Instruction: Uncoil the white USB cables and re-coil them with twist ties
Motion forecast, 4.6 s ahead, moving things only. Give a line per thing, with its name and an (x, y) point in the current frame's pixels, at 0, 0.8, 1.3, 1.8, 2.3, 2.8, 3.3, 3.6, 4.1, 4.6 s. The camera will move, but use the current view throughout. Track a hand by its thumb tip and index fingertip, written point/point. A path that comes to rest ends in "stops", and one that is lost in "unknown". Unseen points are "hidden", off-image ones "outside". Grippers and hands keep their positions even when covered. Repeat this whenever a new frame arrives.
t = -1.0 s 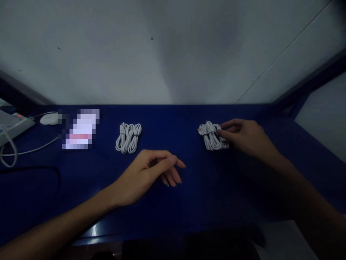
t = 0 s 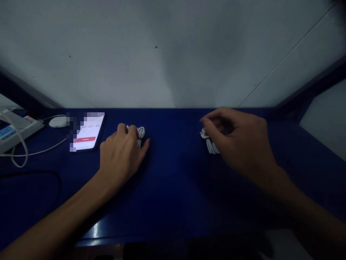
coiled white USB cable: (139, 136) (171, 135) (181, 134) (174, 136) (180, 139) (179, 139) (171, 144) (169, 134) stops
black twist tie: hidden (171, 135) (171, 136) (172, 138) (175, 141) (177, 141) (168, 146) (166, 135) (172, 138) (173, 135)
left hand: (146, 139)/(134, 138) (172, 133)/(175, 144) (182, 146)/(182, 145) (178, 144)/(179, 142) (179, 147)/(177, 148) (178, 147)/(176, 144) (178, 148)/(169, 144) (168, 139)/(168, 139) (168, 138)/(167, 140) (172, 138)/(170, 137)
right hand: (204, 122)/(202, 125) (179, 132)/(175, 137) (174, 139)/(174, 139) (176, 140)/(172, 140) (174, 145)/(172, 141) (180, 145)/(173, 141) (177, 144)/(176, 145) (177, 140)/(175, 142) (174, 140)/(175, 143) (178, 140)/(175, 139)

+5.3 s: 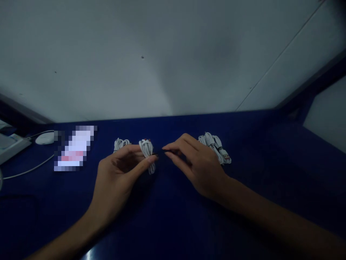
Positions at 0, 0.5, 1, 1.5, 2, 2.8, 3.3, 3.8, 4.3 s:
left hand: (157, 158)/(153, 152) (156, 155)/(155, 147) (158, 157)/(159, 148) (155, 150)/(154, 146) (160, 160)/(154, 151) (158, 156)/(155, 148) (154, 148)/(153, 145) (155, 151)/(154, 146) (158, 159)/(158, 152)
right hand: (168, 154)/(163, 152) (169, 152)/(165, 155) (171, 143)/(168, 150) (170, 154)/(170, 158) (172, 153)/(168, 155) (169, 148)/(171, 153) (167, 157)/(173, 164) (171, 155)/(175, 163) (169, 149)/(171, 156)

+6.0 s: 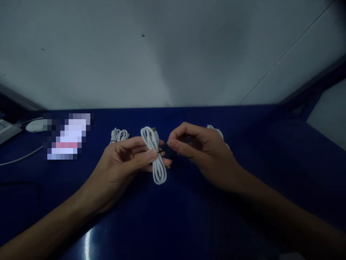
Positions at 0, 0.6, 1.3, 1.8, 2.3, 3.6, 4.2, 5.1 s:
coiled white USB cable: (155, 155) (152, 148) (149, 143) (153, 145) (154, 144) (158, 147) (152, 146) (155, 146)
black twist tie: (163, 149) (171, 151) (161, 146) (164, 149) (166, 147) hidden (162, 147) (163, 149)
left hand: (158, 151)/(162, 147) (160, 152)/(157, 141) (158, 148)/(149, 137) (158, 152)/(154, 142) (159, 152)/(158, 140) (158, 155)/(160, 144) (161, 155)/(157, 140) (161, 155)/(158, 141)
right hand: (167, 143)/(168, 147) (165, 144)/(173, 160) (162, 150)/(172, 167) (174, 149)/(169, 155) (168, 146)/(170, 151) (162, 146)/(166, 155) (166, 148)/(164, 148) (169, 146)/(167, 147)

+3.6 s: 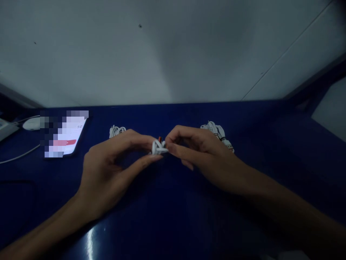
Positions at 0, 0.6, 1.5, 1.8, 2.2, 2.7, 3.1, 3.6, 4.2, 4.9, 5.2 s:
coiled white USB cable: (158, 147) (152, 146) (155, 147) (153, 145) (154, 148) (155, 148) (155, 148) (153, 143) (151, 141) (152, 150) (152, 149)
left hand: (159, 156)/(160, 144) (161, 156)/(157, 140) (161, 156)/(158, 141) (161, 153)/(155, 139) (161, 158)/(157, 144) (162, 156)/(158, 143) (163, 156)/(159, 142) (160, 152)/(155, 138) (158, 148)/(152, 136) (162, 151)/(159, 142) (161, 152)/(160, 141)
right hand: (163, 146)/(167, 156) (167, 149)/(165, 148) (170, 146)/(168, 147) (173, 143)/(172, 144) (167, 145)/(168, 151) (167, 146)/(168, 152) (172, 143)/(172, 150) (173, 145)/(175, 155) (183, 142)/(172, 146) (180, 140)/(176, 140) (177, 139)/(181, 145)

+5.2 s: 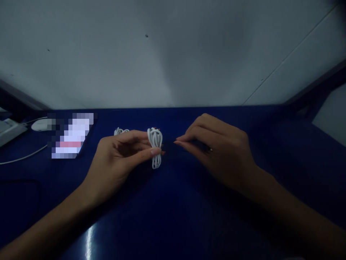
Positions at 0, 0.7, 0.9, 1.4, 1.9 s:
coiled white USB cable: (156, 147) (152, 148) (155, 153) (152, 146) (157, 160)
black twist tie: (169, 144) (167, 141) (167, 143) (169, 146) (171, 134)
left hand: (164, 150)/(162, 140) (161, 148)/(161, 141) (162, 152)/(166, 144) (161, 153)/(169, 139) (171, 169)/(169, 138)
right hand: (179, 138)/(182, 144) (179, 138)/(176, 140) (175, 139)/(176, 142) (169, 143)/(169, 147) (176, 131)/(175, 133)

